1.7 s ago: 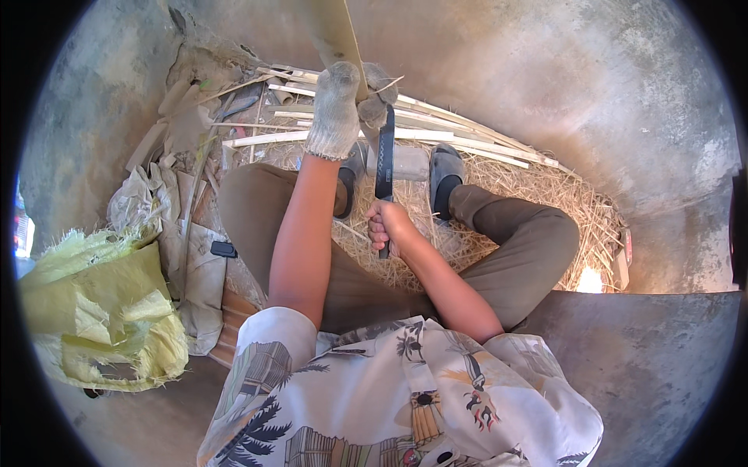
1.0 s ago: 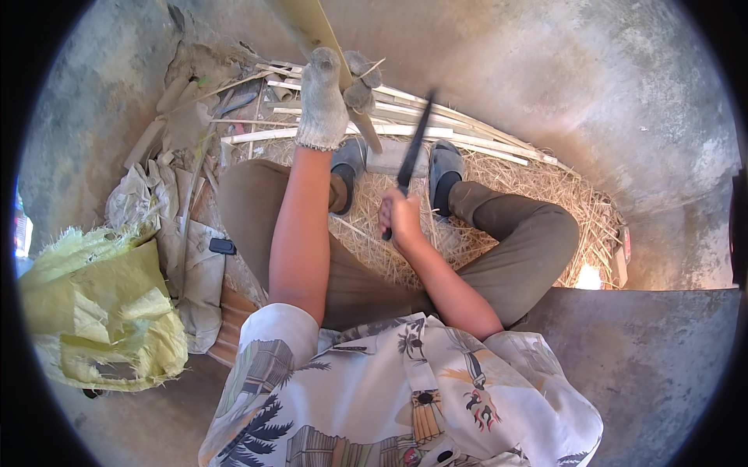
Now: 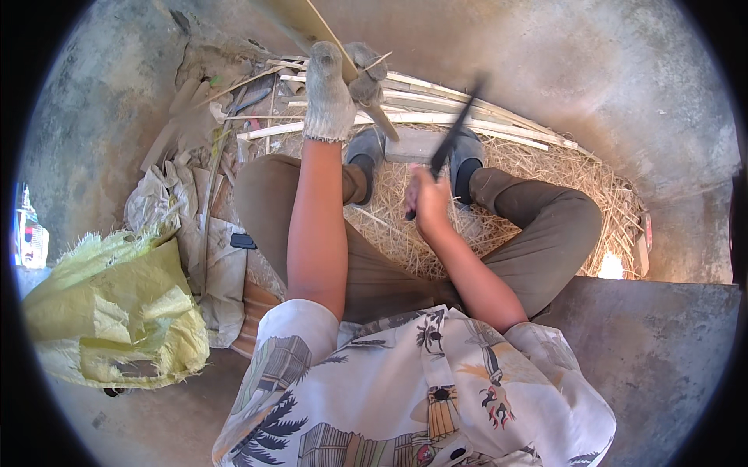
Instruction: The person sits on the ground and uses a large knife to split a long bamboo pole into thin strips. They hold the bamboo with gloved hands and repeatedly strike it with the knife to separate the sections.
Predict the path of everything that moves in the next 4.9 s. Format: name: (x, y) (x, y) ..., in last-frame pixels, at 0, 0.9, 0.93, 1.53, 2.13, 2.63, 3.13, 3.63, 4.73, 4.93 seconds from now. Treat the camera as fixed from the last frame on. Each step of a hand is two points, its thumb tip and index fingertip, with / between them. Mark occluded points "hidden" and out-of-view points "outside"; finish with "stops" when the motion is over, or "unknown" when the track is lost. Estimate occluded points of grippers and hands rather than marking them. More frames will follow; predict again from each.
large black knife: (445, 147) (411, 153) (419, 149) (447, 151) (474, 157) (448, 142) (429, 137) (421, 135) (436, 143) (389, 158)
long bamboo slat: (312, 32) (310, 31) (310, 32) (312, 27) (318, 34) (299, 32) (280, 35) (278, 36) (290, 33) (293, 29)
left hand: (313, 52)/(370, 69) (321, 56)/(371, 70) (321, 56)/(370, 69) (319, 51)/(376, 72) (328, 65)/(383, 79) (313, 75)/(383, 91) (288, 75)/(365, 78) (273, 74)/(367, 81) (272, 67)/(375, 71) (288, 63)/(380, 70)
right hand: (409, 170)/(417, 188) (398, 186)/(412, 200) (403, 180)/(415, 197) (410, 172)/(417, 191) (417, 170)/(418, 190) (408, 166)/(408, 183) (405, 167)/(408, 184) (403, 168)/(406, 181) (400, 165)/(402, 181) (375, 180)/(380, 197)

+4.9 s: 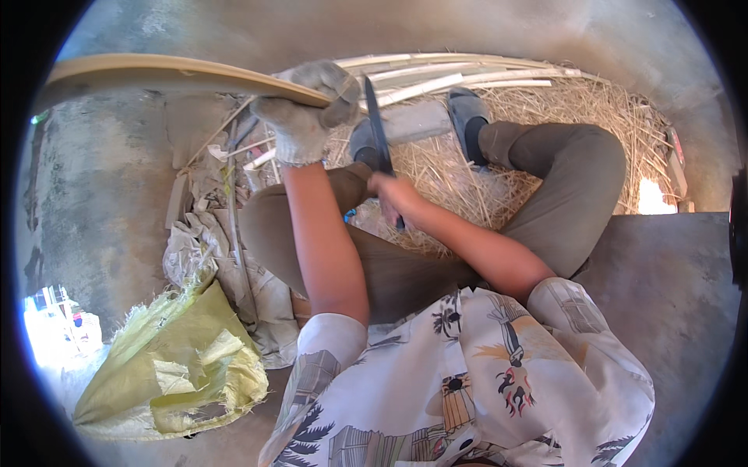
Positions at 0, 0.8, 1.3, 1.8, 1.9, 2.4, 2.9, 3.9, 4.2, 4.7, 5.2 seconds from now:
large black knife: (382, 149) (403, 120) (384, 138) (416, 106) (460, 80) (405, 124) (401, 128) (529, 111) (457, 109) (513, 111) (470, 85)
long bamboo slat: (220, 79) (201, 72) (204, 70) (204, 87) (212, 83) (219, 73) (218, 71) (292, 31) (257, 34) (221, 87) (220, 87)
left hand: (229, 113)/(326, 74) (238, 100)/(279, 63) (245, 92)/(273, 67) (243, 102)/(274, 67) (248, 98)/(278, 64) (254, 95)/(319, 61) (246, 91)/(325, 64) (279, 44)/(341, 36) (283, 66)/(334, 44) (229, 114)/(321, 84) (236, 108)/(330, 82)
right hand: (376, 175)/(387, 190) (394, 154)/(406, 168) (387, 167)/(394, 180) (414, 133)/(418, 149) (432, 119)/(432, 139) (403, 145)/(414, 160) (401, 154)/(414, 166) (473, 110)/(476, 135) (422, 135)/(433, 155) (454, 117)/(439, 141) (434, 118)/(440, 145)

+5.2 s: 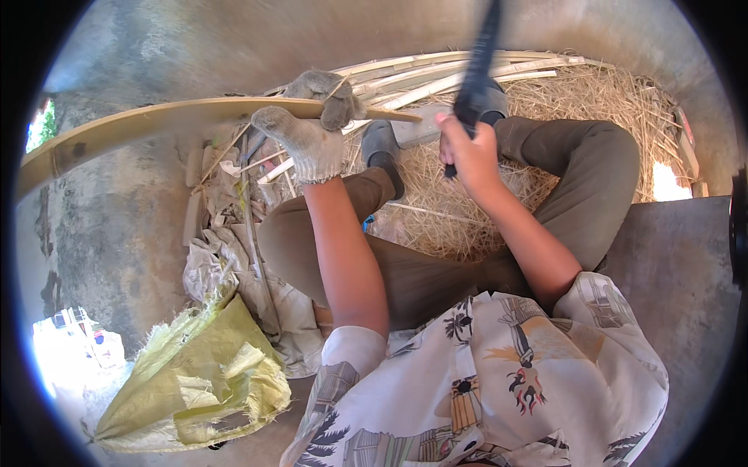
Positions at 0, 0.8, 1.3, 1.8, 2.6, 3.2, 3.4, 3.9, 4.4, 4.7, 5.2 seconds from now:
large black knife: (473, 84) (403, 148) (456, 130) (457, 97) (402, 139) (408, 142) (426, 95) (420, 134) (419, 117) (400, 146) (426, 140)
long bamboo slat: (220, 111) (219, 103) (222, 98) (218, 104) (235, 102) (235, 94) (224, 106) (225, 104) (214, 107) (217, 97) (209, 107)
left hand: (238, 131)/(330, 94) (244, 113)/(324, 87) (252, 108)/(323, 85) (253, 107)/(318, 83) (259, 110)/(325, 82) (267, 107)/(327, 86) (260, 114)/(328, 84) (250, 111)/(328, 83) (240, 113)/(321, 86) (240, 100)/(316, 78) (231, 115)/(313, 89)
right hand: (439, 121)/(448, 148) (410, 167)/(412, 179) (407, 166)/(416, 174) (438, 136)/(436, 147) (403, 171)/(414, 181) (412, 173)/(423, 184) (428, 140)/(438, 154) (414, 160)/(423, 175) (419, 145)/(433, 163) (406, 169)/(411, 184) (416, 165)/(417, 176)

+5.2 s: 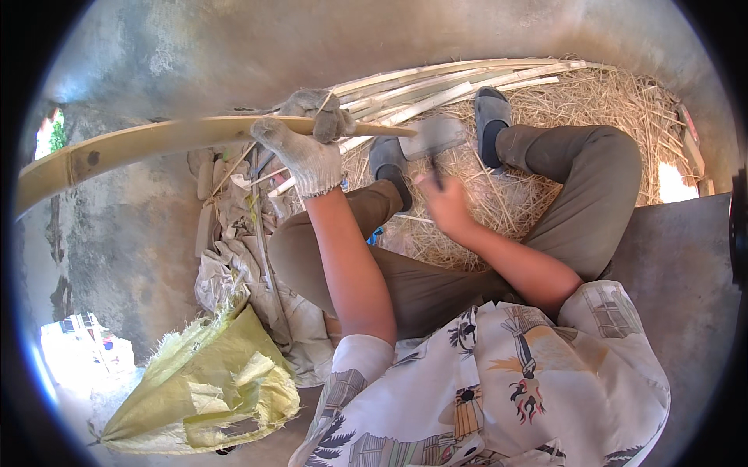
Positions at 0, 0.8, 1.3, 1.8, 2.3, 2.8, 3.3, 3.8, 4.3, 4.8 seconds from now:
large black knife: (430, 154) (406, 167) (395, 168) (400, 160) (400, 153) (398, 154) (391, 154) (395, 155) (438, 136) (472, 140)
long bamboo slat: (220, 130) (218, 165) (218, 170) (223, 173) (224, 169) (229, 159) (223, 148) (224, 146) (224, 134) (226, 124)
left hand: (241, 137)/(318, 110) (260, 170)/(329, 139) (240, 190)/(312, 146) (313, 137)/(314, 143) (251, 185)/(326, 140) (246, 177)/(330, 127) (247, 158)/(327, 106) (247, 157)/(322, 112) (244, 147)/(327, 108) (253, 132)/(337, 98)
right hand: (420, 179)/(422, 189) (413, 201)/(419, 211) (406, 198)/(417, 211) (417, 191)/(426, 199) (412, 188)/(420, 201) (407, 192)/(417, 204) (402, 194)/(408, 202) (404, 178)/(410, 188) (416, 159)/(418, 168) (418, 160)/(420, 172)

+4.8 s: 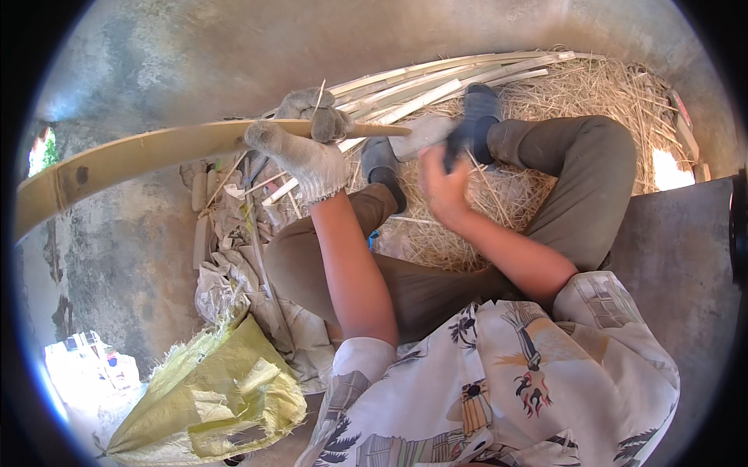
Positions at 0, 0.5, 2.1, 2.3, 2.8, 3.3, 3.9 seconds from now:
large black knife: (462, 138) (497, 132) (412, 154) (399, 153) (390, 138) (391, 149) (395, 149)
long bamboo slat: (215, 138) (217, 142) (230, 172) (226, 166) (220, 178) (220, 160) (216, 162)
left hand: (241, 144)/(323, 104) (242, 154)/(329, 114) (259, 168)/(310, 134) (272, 171)/(315, 140) (244, 196)/(318, 140) (238, 176)/(319, 121) (232, 180)/(316, 118)
right hand: (408, 161)/(411, 174) (410, 156)/(419, 174) (414, 171)/(413, 185) (410, 175)/(421, 188) (399, 166)/(403, 177) (405, 178)/(412, 188) (407, 179)/(413, 189)

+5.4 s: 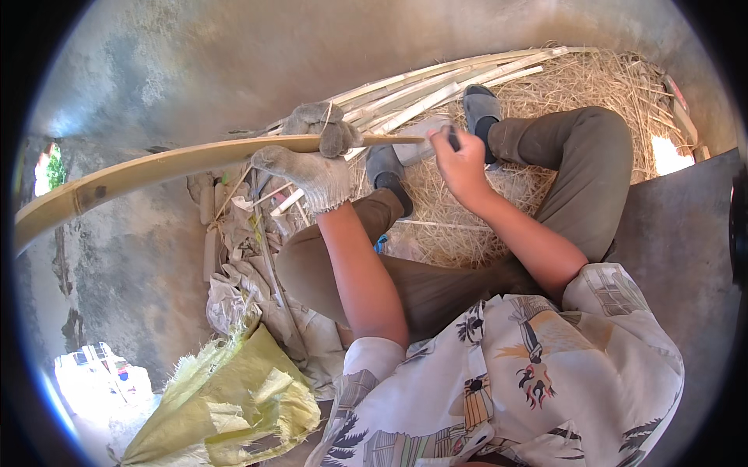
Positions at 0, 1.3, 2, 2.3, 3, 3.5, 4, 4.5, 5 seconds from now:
large black knife: (451, 131) (405, 151) (407, 152) (424, 135) (411, 153) (414, 162) (412, 130) (402, 122) (407, 128)
long bamboo slat: (224, 153) (232, 145) (222, 151) (223, 145) (226, 150) (239, 179) (286, 205) (298, 193) (294, 232)
left hand: (245, 170)/(330, 118) (253, 161)/(341, 116) (247, 167)/(332, 125) (248, 156)/(330, 122) (250, 158)/(335, 117) (151, 223)/(256, 155) (147, 318)/(210, 275) (172, 419)/(200, 361) (195, 464)/(204, 412)
right hand: (430, 138)/(431, 154) (409, 189)/(418, 197) (413, 178)/(422, 189) (404, 156)/(415, 168) (415, 175)/(430, 183) (413, 177)/(422, 182) (421, 156)/(428, 155) (417, 152)/(419, 152) (422, 158)/(427, 165)

